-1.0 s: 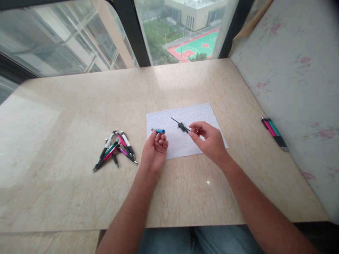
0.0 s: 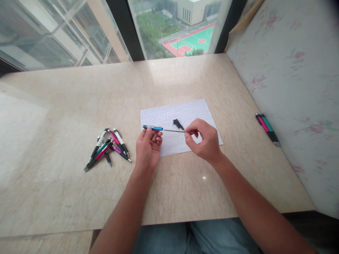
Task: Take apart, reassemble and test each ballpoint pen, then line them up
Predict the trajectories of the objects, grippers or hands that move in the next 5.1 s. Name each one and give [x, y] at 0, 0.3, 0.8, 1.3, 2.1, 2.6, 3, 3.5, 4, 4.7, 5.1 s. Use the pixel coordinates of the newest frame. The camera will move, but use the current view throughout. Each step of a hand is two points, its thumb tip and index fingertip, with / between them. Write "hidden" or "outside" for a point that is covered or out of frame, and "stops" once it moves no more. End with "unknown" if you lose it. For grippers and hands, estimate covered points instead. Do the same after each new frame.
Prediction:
blue ballpoint pen barrel: [154, 128] [157, 128] [161, 130] [158, 128] stops
small metal spring: hidden hidden hidden hidden [186, 128] [183, 130] [182, 132] [182, 132] [181, 132] stops
left hand: [151, 127]/[152, 129] [157, 127]/[156, 130] [164, 130]/[161, 130] [158, 128]/[157, 130] stops
right hand: [189, 135]/[188, 136] [186, 133]/[186, 137] [182, 134]/[183, 138] [189, 128]/[183, 126] [187, 129]/[188, 128] [187, 131]/[186, 132] [186, 133]/[186, 134] [187, 134]/[187, 134] [185, 134]/[184, 135] [183, 133]/[183, 123] [190, 127]/[189, 127]

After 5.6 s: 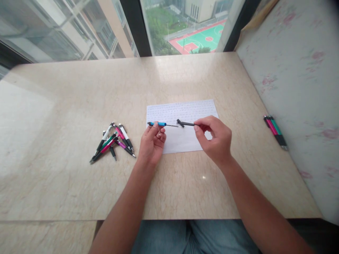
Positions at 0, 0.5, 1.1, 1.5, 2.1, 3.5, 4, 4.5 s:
blue ballpoint pen barrel: [157, 124] [158, 124] [165, 126] [166, 127] stops
black plastic lower pen tube: [188, 123] [187, 128] [181, 130] stops
left hand: [158, 123]/[157, 124] [158, 123]/[157, 125] [166, 126]/[165, 128] [168, 127]/[166, 128] [169, 127]/[167, 127] stops
right hand: [197, 128]/[194, 127] [197, 132]/[195, 132] [192, 134]/[188, 133] [191, 133]/[187, 132] [189, 131]/[192, 138] [188, 132]/[190, 138] stops

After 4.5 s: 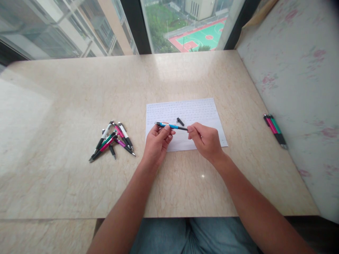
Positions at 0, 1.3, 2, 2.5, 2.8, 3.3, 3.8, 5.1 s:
blue ballpoint pen barrel: [168, 126] [165, 125] [161, 124] [160, 123] [161, 124] [160, 124] [159, 123] [162, 124]
black plastic lower pen tube: [183, 128] [182, 127] [177, 125] [176, 124] [176, 125] [174, 125] [173, 123] hidden
black rubber grip sleeve: [181, 121] [181, 121] [181, 121] [181, 121] [181, 120] [185, 119] [192, 123] [178, 126]
left hand: [171, 126]/[168, 125] [168, 124]/[164, 126] [164, 124]/[162, 125] [163, 123]/[160, 124] [163, 124]/[161, 124] [162, 123]/[160, 125] [161, 123]/[158, 124] [164, 124]/[162, 124]
right hand: [189, 129]/[189, 136] [195, 124]/[189, 124] [183, 135]/[180, 126] [189, 129]/[184, 122] [186, 132]/[180, 125] [189, 130]/[182, 124] [199, 123]/[196, 123] [186, 133]/[183, 121]

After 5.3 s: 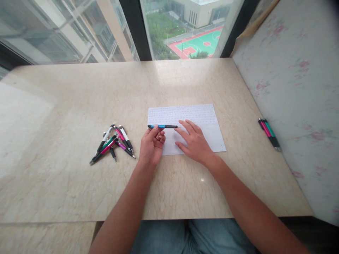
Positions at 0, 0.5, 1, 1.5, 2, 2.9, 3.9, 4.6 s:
blue ballpoint pen barrel: [157, 126] [159, 127] [159, 126] [160, 127] [160, 126] [163, 127] [163, 127] [167, 129]
black rubber grip sleeve: [171, 126] [173, 127] [174, 123] [175, 124] [176, 123] [179, 125] [180, 127] [184, 130]
silver cone pen tip: [176, 126] [179, 128] [187, 121] [185, 123] [186, 121] [189, 125] [188, 127] [192, 130]
left hand: [159, 126]/[158, 127] [160, 126]/[159, 127] [161, 126]/[159, 126] [162, 127]/[160, 126] [163, 127]/[162, 127] [166, 128]/[163, 128] [167, 128]/[162, 127] [169, 129]/[166, 129]
right hand: [178, 141]/[175, 129] [179, 138]/[174, 129] [193, 127]/[188, 120] [190, 130]/[184, 121] [190, 130]/[185, 120] [192, 129]/[191, 123] [190, 130]/[188, 129] [193, 126]/[192, 119]

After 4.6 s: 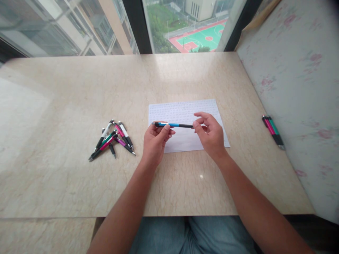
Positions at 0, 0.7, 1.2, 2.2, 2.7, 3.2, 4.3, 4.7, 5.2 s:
blue ballpoint pen barrel: [167, 125] [164, 124] [168, 125] [166, 124] [168, 122] [176, 125] [217, 109] [217, 109] [219, 109]
black rubber grip sleeve: [185, 126] [181, 124] [186, 128] [182, 127] [184, 128] hidden [203, 122] stops
left hand: [170, 126]/[167, 125] [168, 124]/[164, 124] [172, 126]/[168, 125] [170, 125]/[166, 124] [170, 125]/[169, 124] [179, 129]/[176, 129] [173, 128]/[173, 129] [174, 128]/[174, 129] [186, 141]/[188, 142]
right hand: [195, 123]/[194, 115] [191, 128]/[190, 123] [194, 122]/[193, 122] [190, 128]/[187, 125] [187, 130]/[184, 130] [180, 136]/[180, 131] [209, 114]/[227, 95] [208, 114]/[228, 95] [211, 113]/[231, 95]

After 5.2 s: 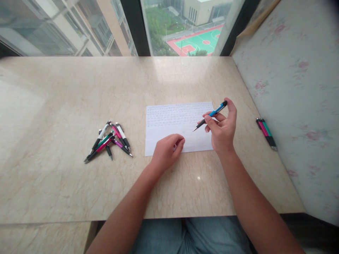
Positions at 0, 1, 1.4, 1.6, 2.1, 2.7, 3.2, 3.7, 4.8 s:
blue ballpoint pen barrel: [216, 111] [244, 106] [249, 105] [250, 115] [236, 113] [233, 114] [232, 114] [233, 114] [216, 119]
black rubber grip sleeve: [201, 123] [222, 115] [226, 118] [228, 118] hidden hidden hidden hidden [195, 119]
silver cone pen tip: [195, 130] [215, 119] [220, 121] [221, 120] [215, 117] [213, 118] [213, 117] [214, 118] [189, 119]
left hand: [183, 142]/[185, 144] [187, 151]/[193, 148] [186, 148]/[189, 147] [185, 146]/[188, 144] [185, 146]/[189, 141] stops
right hand: [208, 116]/[227, 98] [231, 109]/[261, 97] [230, 107]/[257, 95] [234, 105]/[233, 109] [216, 109]/[217, 118] [215, 111]/[218, 119] [216, 111]/[218, 120] [216, 111]/[219, 120] [200, 118]/[208, 101]

